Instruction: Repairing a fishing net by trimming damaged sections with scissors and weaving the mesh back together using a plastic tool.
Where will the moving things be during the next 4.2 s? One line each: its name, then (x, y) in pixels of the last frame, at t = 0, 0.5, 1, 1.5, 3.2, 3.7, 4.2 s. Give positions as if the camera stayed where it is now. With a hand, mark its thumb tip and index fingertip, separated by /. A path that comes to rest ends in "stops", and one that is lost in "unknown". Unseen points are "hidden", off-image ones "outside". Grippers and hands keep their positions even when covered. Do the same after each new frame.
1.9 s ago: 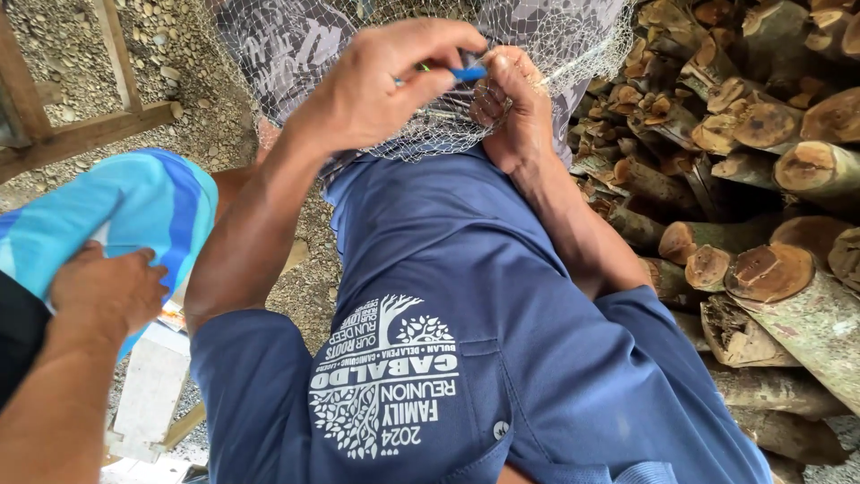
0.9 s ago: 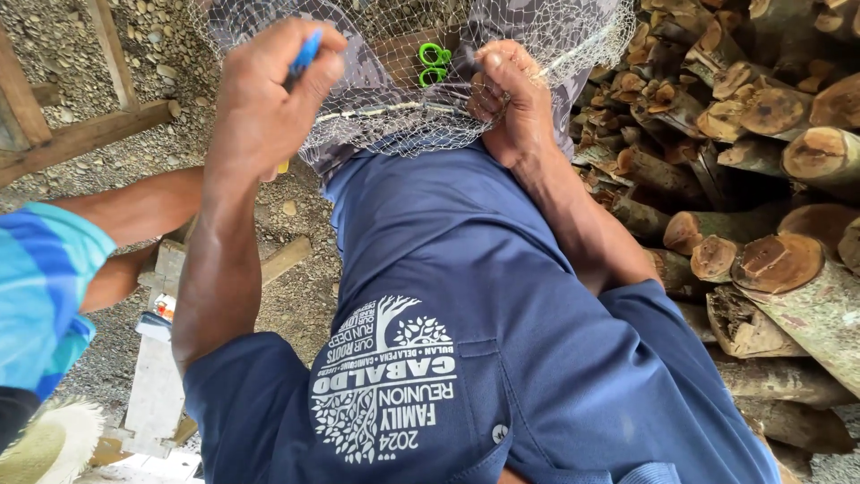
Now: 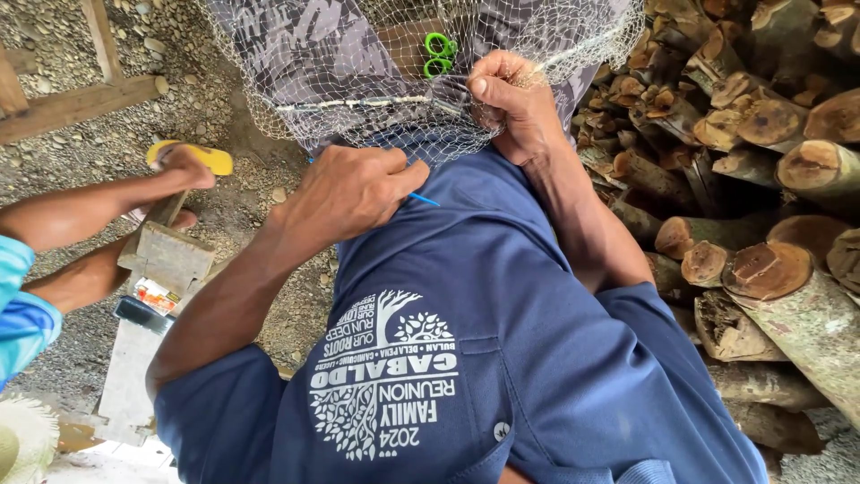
blue plastic netting needle: (411, 195) (459, 203) (426, 88) (432, 79) hidden hidden (444, 16)
white mesh fishing net: (423, 74) (423, 70) (429, 60) (439, 60) (427, 75) (429, 77) (435, 74)
left hand: (402, 173)/(400, 182) (457, 175)/(453, 181) (420, 98)/(426, 75) (427, 87)/(440, 73) unknown
right hand: (467, 82)/(478, 83) (496, 66)/(498, 75) (507, 71)/(506, 68) (501, 71)/(513, 63) (492, 93)/(499, 82) (494, 81)/(504, 79) (494, 74)/(509, 78)

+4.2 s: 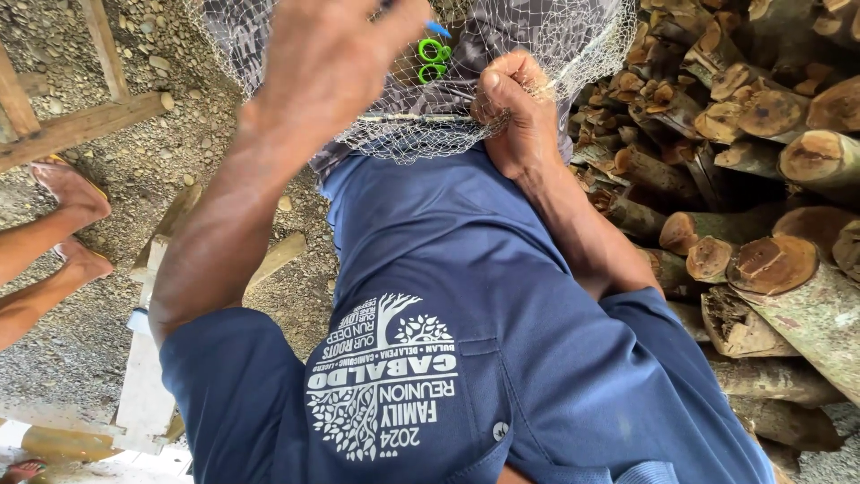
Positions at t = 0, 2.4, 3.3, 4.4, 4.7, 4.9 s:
right hand: (481, 78)/(498, 82) (462, 94)/(475, 85) (455, 101)/(466, 93) (459, 70)/(467, 65) (457, 69)/(465, 73) (461, 67)/(471, 70)

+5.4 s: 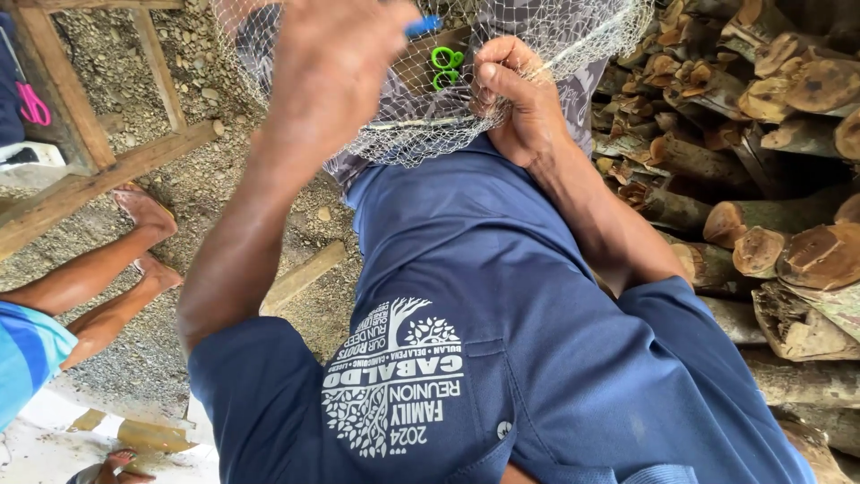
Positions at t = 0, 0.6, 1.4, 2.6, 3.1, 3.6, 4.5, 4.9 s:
blue plastic netting needle: (414, 28) (446, 61) (391, 29) (428, 48) (418, 55) (408, 63) (453, 59) (420, 138)
white mesh fishing net: (430, 81) (448, 85) (431, 86) (430, 73) (422, 79) (444, 85) (371, 76) (417, 71)
left hand: (402, 26)/(417, 16) (438, 62)/(443, 58) (451, 12)/(450, 29) outside outside/(352, 43) (439, 56)/(441, 52) (471, 63)/(494, 44) (407, 132)/(423, 119)
right hand: (476, 70)/(485, 63) (477, 66)/(485, 58) (465, 59)/(473, 51) (457, 41)/(466, 48) (476, 59)/(484, 59) (476, 58)/(482, 61) (472, 69)/(486, 65) (473, 65)/(473, 55)

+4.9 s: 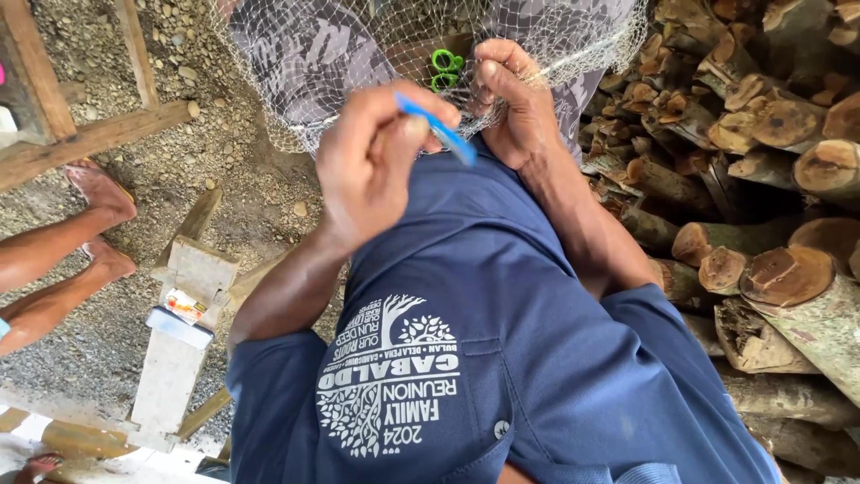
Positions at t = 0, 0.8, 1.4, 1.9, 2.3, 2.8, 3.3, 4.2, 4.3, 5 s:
blue plastic netting needle: (435, 128) (440, 92) (435, 117) (461, 151) (423, 112) (459, 111) (462, 106) (303, 198) (312, 212) (437, 92)
white mesh fishing net: (423, 67) (450, 101) (424, 45) (420, 73) (441, 82) (431, 69) (433, 68) (433, 87) (435, 87) (455, 115)
left hand: (424, 120)/(439, 109) (452, 72)/(464, 6) (435, 93)/(439, 83) (470, 127)/(471, 128) (427, 99)/(426, 93) (457, 123)/(458, 113) (458, 119)/(457, 109) (284, 203)/(265, 184) (292, 220)/(269, 198) (460, 92)/(461, 70)
right hand: (480, 68)/(479, 58) (478, 66)/(479, 51) (481, 68)/(478, 54) (479, 67)/(474, 50) (477, 81)/(475, 75) (478, 77)/(470, 62) (478, 83)/(475, 77) stops

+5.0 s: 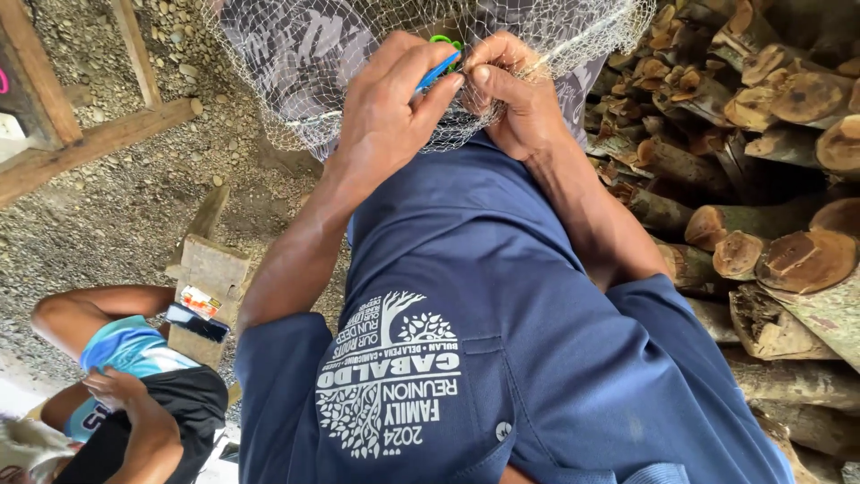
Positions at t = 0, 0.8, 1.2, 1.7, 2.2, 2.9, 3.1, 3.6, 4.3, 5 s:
blue plastic netting needle: (430, 77) (416, 165) (448, 267) (417, 105) (434, 76) (408, 96) (426, 99) (425, 106) (384, 140) (329, 59)
white mesh fishing net: (450, 101) (422, 78) (420, 81) (424, 41) (453, 109) (445, 98) (449, 110) (427, 48) (420, 73) (421, 76)
left hand: (454, 76)/(454, 52) (447, 144)/(452, 130) (473, 241)/(489, 232) (448, 95)/(447, 74) (449, 72)/(460, 66) (438, 71)/(442, 50) (446, 74)/(448, 64) (429, 95)/(437, 84) (426, 128)/(435, 130) (394, 62)/(402, 67)
right hand: (473, 71)/(472, 66) (470, 69)/(473, 69) (468, 70)/(476, 71) (469, 72)/(473, 70) (465, 71)/(473, 66) (465, 73)/(472, 67) (465, 73)/(472, 67) (465, 75)/(473, 71) (462, 86)/(468, 79) (470, 72)/(480, 74)

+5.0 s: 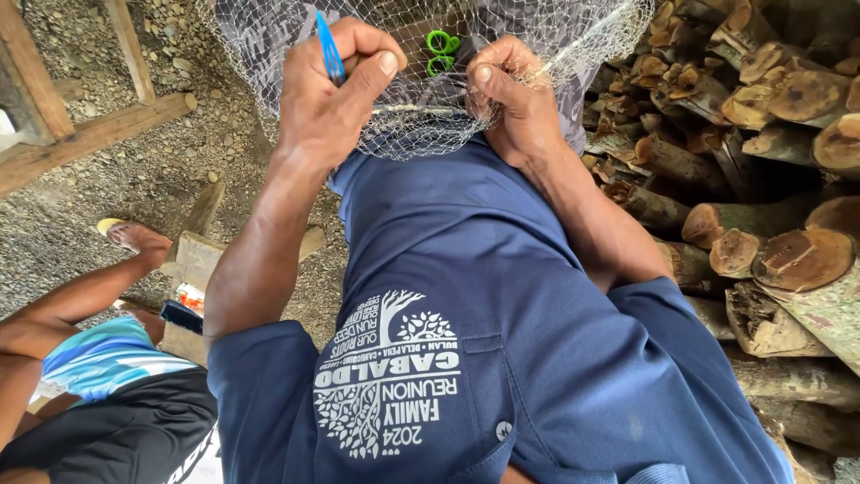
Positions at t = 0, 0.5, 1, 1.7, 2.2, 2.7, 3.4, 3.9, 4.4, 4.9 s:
blue plastic netting needle: (332, 56) (429, 32) (436, 18) (472, 22) (472, 140) (453, 103) (330, 109) (379, 110) (419, 146) (406, 164)
white mesh fishing net: (423, 74) (439, 77) (429, 75) (339, 71) (414, 56) (384, 45) (417, 67) (425, 63) (417, 69) (416, 75)
left hand: (397, 59)/(405, 65) (418, 45)/(420, 20) (416, 23)/(420, 20) (463, 35)/(474, 1) (463, 115)/(476, 103) (464, 75)/(460, 48) (303, 108)/(317, 93) (410, 107)/(416, 82) (414, 143)/(436, 110) (429, 155)/(443, 144)
right hand: (473, 70)/(483, 72) (490, 44)/(491, 49) (485, 51)/(492, 54) (475, 50)/(486, 57) (479, 52)/(480, 54) (479, 49)/(481, 53) (475, 55)/(472, 56) (461, 62)/(464, 53) (458, 66)/(461, 58) (462, 57)/(465, 58)

